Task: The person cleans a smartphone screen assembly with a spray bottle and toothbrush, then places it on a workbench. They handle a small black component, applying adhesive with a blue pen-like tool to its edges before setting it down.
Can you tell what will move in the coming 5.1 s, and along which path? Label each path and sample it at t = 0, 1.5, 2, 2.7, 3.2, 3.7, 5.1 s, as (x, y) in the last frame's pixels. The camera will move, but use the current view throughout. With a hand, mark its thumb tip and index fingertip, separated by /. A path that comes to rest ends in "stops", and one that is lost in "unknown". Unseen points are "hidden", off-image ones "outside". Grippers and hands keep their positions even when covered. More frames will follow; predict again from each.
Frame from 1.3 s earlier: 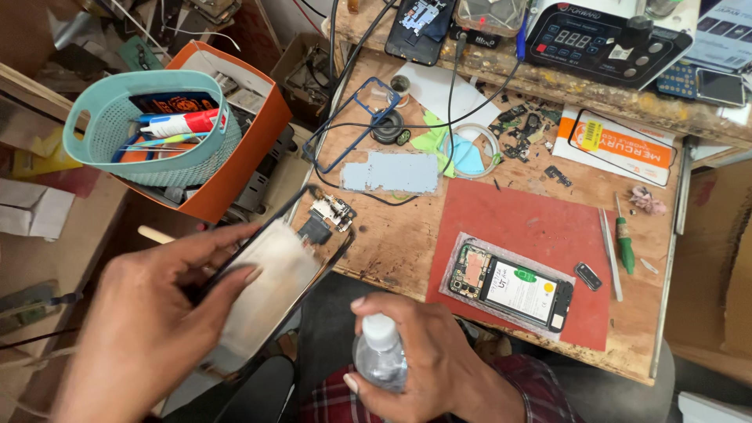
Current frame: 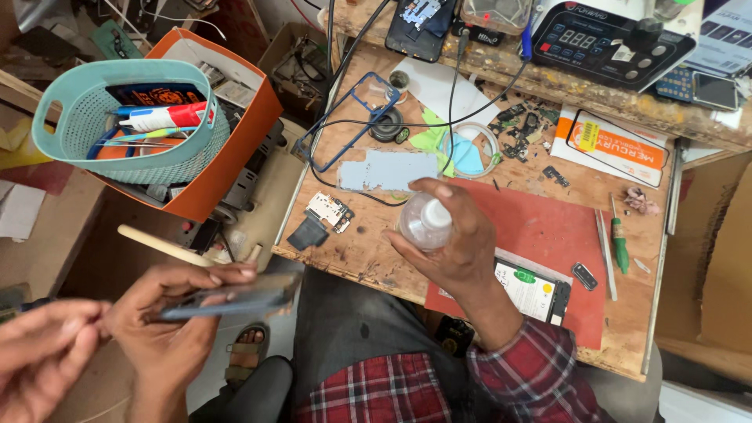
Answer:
black phone frame with metal plate: (226, 301) (393, 324) (375, 367) (594, 279) (668, 296) (547, 270) (579, 340)
blue and green toothbrush: (153, 134) (129, 103) (366, 344) (684, 325) outside (703, 372) (604, 394)
left hand: (224, 286)/(218, 281) (100, 119)/(94, 108) (297, 382)/(301, 371) (529, 345)/(550, 316) (589, 338)/(589, 326) (576, 312)/(596, 270) outside/(646, 337)
right hand: (382, 228)/(439, 183) (402, 331)/(404, 310) (368, 387)/(360, 373) (649, 302)/(641, 291) (678, 317)/outside (666, 371)/(677, 330) (584, 401)/(578, 378)

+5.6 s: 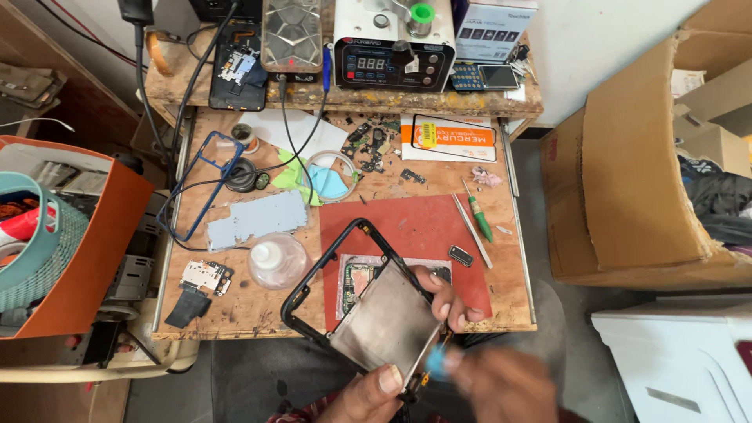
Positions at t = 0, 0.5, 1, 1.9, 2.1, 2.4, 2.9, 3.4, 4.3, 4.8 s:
black phone frame with metal plate: (370, 311) (388, 307) (412, 315) (427, 316) (428, 318) (424, 316) (420, 312) (410, 313) (401, 310) (405, 309)
blue and green toothbrush: (439, 362) (426, 352) (425, 346) (465, 409) (459, 413) (457, 416) (456, 410) (447, 409) (437, 419) outside
left hand: (397, 371)/(435, 325) (438, 350)/(453, 299) (393, 387)/(445, 257) (392, 355)/(469, 264) (396, 358)/(467, 267) (390, 359)/(466, 264) (382, 350)/(468, 268) (377, 354)/(457, 268) (361, 343)/(444, 251) (365, 347)/(451, 256)
right hand: (447, 364)/(449, 361) (443, 362)/(437, 353) (444, 351)/(433, 334) (436, 365)/(433, 347) (437, 369)/(434, 351) (434, 367)/(437, 345) (447, 375)/(429, 337) (444, 392)/(429, 347) (430, 391)/(407, 366) (442, 383)/(411, 359)

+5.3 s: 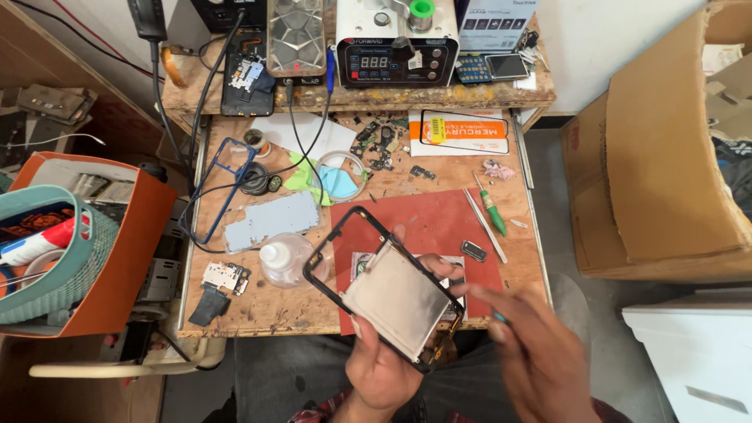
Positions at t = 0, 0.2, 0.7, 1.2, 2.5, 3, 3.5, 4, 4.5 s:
black phone frame with metal plate: (384, 289) (383, 287) (369, 318) (377, 336) (408, 333) (506, 286) (523, 280) (493, 268) (481, 282)
blue and green toothbrush: (501, 317) (465, 301) (423, 359) (460, 310) (519, 228) stops
small board cover with black flap: (219, 290) (219, 290) (219, 290) (219, 290) (219, 290) (225, 277) (311, 340) (376, 290) (380, 283)
left hand: (349, 312)/(398, 234) (351, 307)/(394, 233) (356, 376)/(410, 257) (395, 334)/(399, 269) (389, 375)/(378, 334) (244, 287)/(218, 283) (303, 352)/(290, 340) (365, 307)/(360, 298) (369, 309)/(355, 276)
right hand: (492, 324)/(484, 291) (460, 308)/(461, 278) (437, 361)/(433, 365) (455, 314)/(453, 304) (440, 335)/(438, 319) (509, 317)/(511, 301) (522, 314)/(526, 294) (492, 293)/(493, 271) (485, 308)/(485, 289)

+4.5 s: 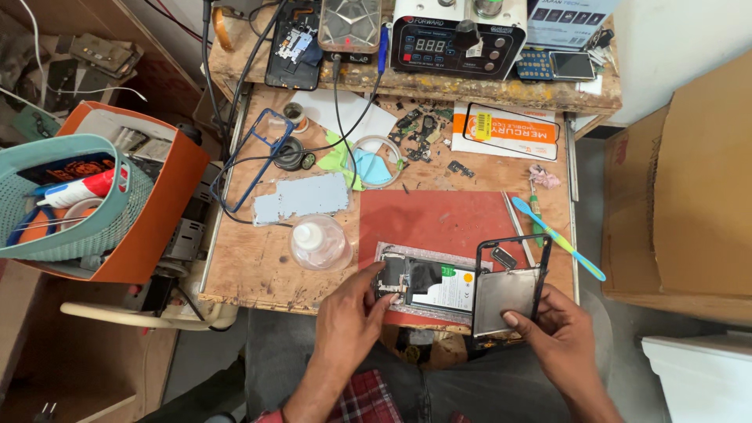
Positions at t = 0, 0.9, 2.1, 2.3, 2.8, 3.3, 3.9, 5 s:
black phone frame with metal plate: (509, 289) (521, 285) (425, 287) (424, 287) (425, 286) (425, 282) (430, 288) (433, 294)
small board cover with black flap: (408, 275) (403, 282) (389, 278) stops
left hand: (390, 299)/(380, 263) (391, 309)/(392, 274) (357, 290)/(357, 283) (370, 290)/(366, 286) (374, 291)/(371, 288) (376, 282)/(371, 286) (385, 268)/(384, 253) (392, 308)/(395, 286)
right hand: (509, 317)/(511, 297) (531, 312)/(532, 278) (441, 322)/(432, 282) (438, 321)/(426, 281) (439, 320)/(424, 279) (438, 321)/(425, 278) (452, 322)/(430, 279) (453, 323)/(433, 281)

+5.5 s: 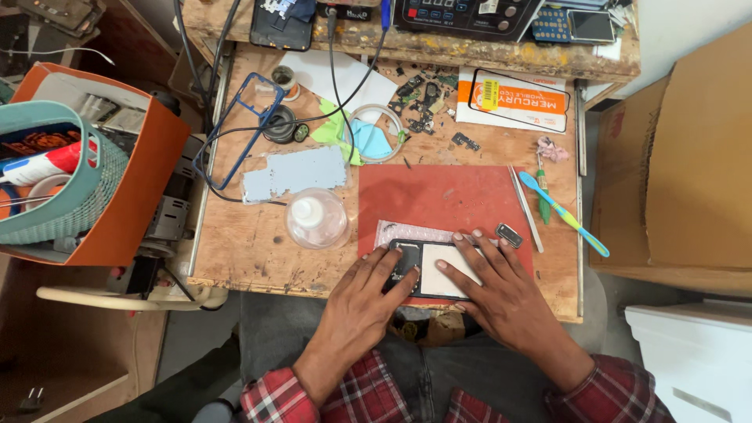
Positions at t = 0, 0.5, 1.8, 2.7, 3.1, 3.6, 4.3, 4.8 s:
black phone frame with metal plate: (438, 270) (439, 270) (441, 265) (425, 267) (426, 267) (430, 266) (432, 270) (463, 266)
opened smartphone with exposed battery: (437, 271) (438, 271) (441, 261) (426, 265) (426, 265) (430, 265) (432, 269) (463, 265)
left hand: (387, 301)/(414, 270) (398, 304)/(411, 269) (396, 275)/(410, 255) (412, 270)/(416, 255) (411, 269)/(418, 256) (411, 267)/(415, 256) (436, 280)/(438, 262) (441, 269)/(444, 264)
right hand: (459, 303)/(441, 260) (460, 304)/(440, 261) (488, 289)/(464, 260) (441, 286)/(437, 269) (454, 271)/(452, 262) (460, 268)/(459, 263) (456, 281)/(452, 270) (476, 289)/(474, 283)

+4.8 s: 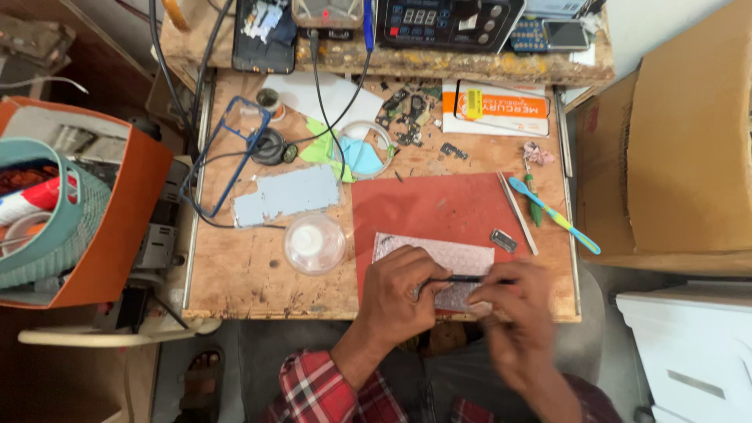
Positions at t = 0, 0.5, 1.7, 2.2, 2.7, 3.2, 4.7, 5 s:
black phone frame with metal plate: (461, 280) (465, 287) (486, 286) (476, 291) (471, 293) (470, 287) (471, 319) (462, 328)
opened smartphone with exposed battery: (461, 278) (465, 286) (486, 285) (476, 289) (471, 290) (470, 285) (471, 317) (462, 326)
left hand: (439, 283)/(442, 279) (447, 292)/(443, 277) (490, 292)/(497, 277) (480, 291)/(477, 279) (448, 293)/(466, 273) (444, 285)/(455, 275) (455, 322)/(447, 297) (462, 334)/(450, 311)
right hand: (475, 302)/(473, 296) (544, 287)/(547, 260) (512, 302)/(531, 272) (500, 300)/(509, 278) (498, 298)/(488, 283) (486, 293)/(490, 276) (472, 327)/(479, 307) (479, 333)/(479, 316)

